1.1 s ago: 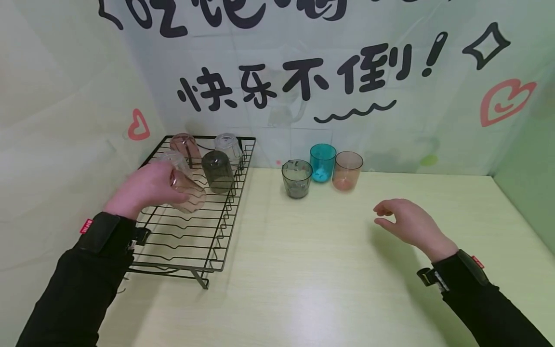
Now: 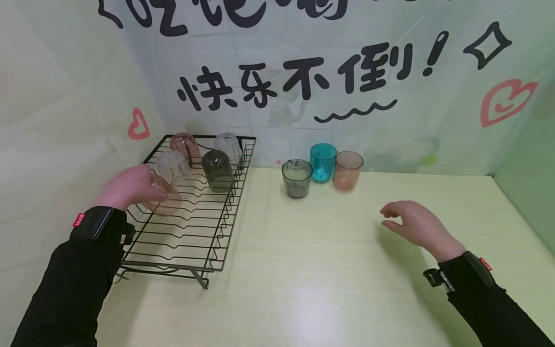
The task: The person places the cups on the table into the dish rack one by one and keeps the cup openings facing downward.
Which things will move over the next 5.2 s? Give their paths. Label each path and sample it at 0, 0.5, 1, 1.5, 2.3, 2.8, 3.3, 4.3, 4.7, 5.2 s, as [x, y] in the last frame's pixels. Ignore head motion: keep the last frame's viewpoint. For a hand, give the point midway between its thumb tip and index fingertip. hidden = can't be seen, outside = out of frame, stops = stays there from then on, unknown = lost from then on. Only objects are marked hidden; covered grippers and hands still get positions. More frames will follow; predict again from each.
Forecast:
left hand: [163, 198] [157, 195] [162, 196] [169, 198] [161, 184] [166, 179] [184, 177] [203, 185] [209, 191] [219, 196]

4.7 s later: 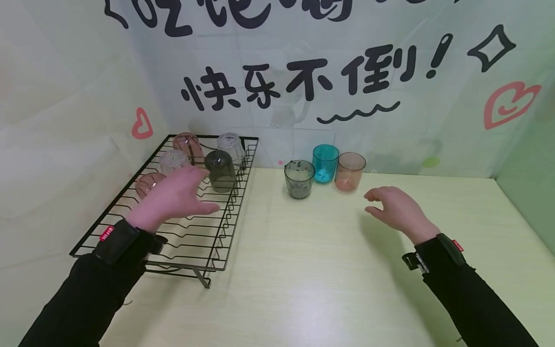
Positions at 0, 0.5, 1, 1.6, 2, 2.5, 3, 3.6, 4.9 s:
left hand: [212, 191] [222, 196] [233, 199] [239, 203] [241, 203] [244, 204] [245, 203] [249, 202] [263, 198]
right hand: [360, 204] [359, 199] [355, 191] [351, 180] [346, 174] [336, 175] [343, 177] [347, 180] [347, 184]

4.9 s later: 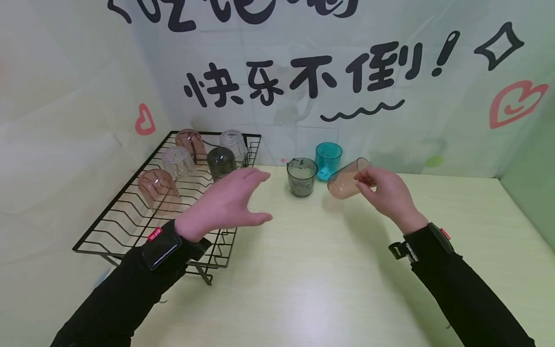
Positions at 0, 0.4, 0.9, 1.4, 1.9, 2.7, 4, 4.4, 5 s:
pink translucent cup: [349, 179] [347, 176] [341, 175] [336, 171] [334, 168] [329, 166] [325, 165] [324, 166] [312, 166]
left hand: [266, 196] [271, 191] [274, 188] [280, 181] [286, 174] [300, 168] [309, 166] [308, 167] [296, 166]
right hand: [351, 183] [351, 180] [346, 180] [346, 179] [345, 177] [344, 177] [341, 179] stops

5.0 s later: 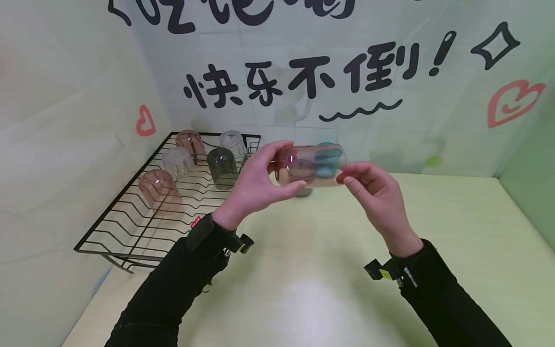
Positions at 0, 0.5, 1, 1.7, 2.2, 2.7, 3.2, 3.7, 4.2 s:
pink translucent cup: [310, 166] [299, 166] [285, 167] [267, 167] [257, 163] [244, 167] [232, 165] [219, 168] [211, 179]
left hand: [294, 165] [285, 165] [272, 164] [257, 165] [246, 162] [235, 164] [225, 164] [213, 170] [203, 181]
right hand: [337, 177] [339, 177] [332, 185] [327, 194] [327, 197] [328, 200] [329, 208] [333, 212] [334, 214]

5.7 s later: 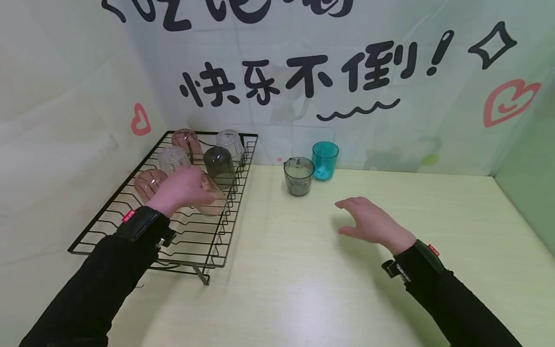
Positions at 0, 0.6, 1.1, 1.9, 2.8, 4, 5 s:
left hand: [202, 194] [210, 194] [215, 194] [214, 183] [229, 177] [263, 187] [270, 192]

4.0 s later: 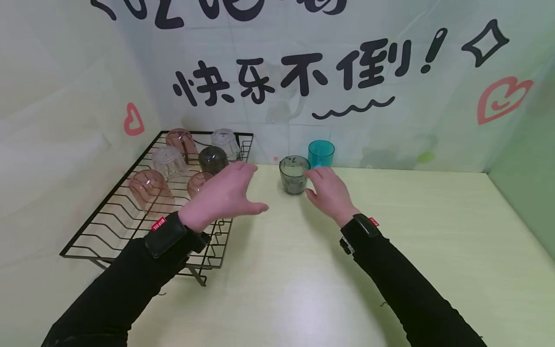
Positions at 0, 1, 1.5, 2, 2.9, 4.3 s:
gray translucent cup: [294, 174] [293, 174] [296, 175] [300, 178] [304, 182] [303, 171]
right hand: [301, 182] [290, 179] [290, 181] [293, 186] [307, 190] [314, 176]

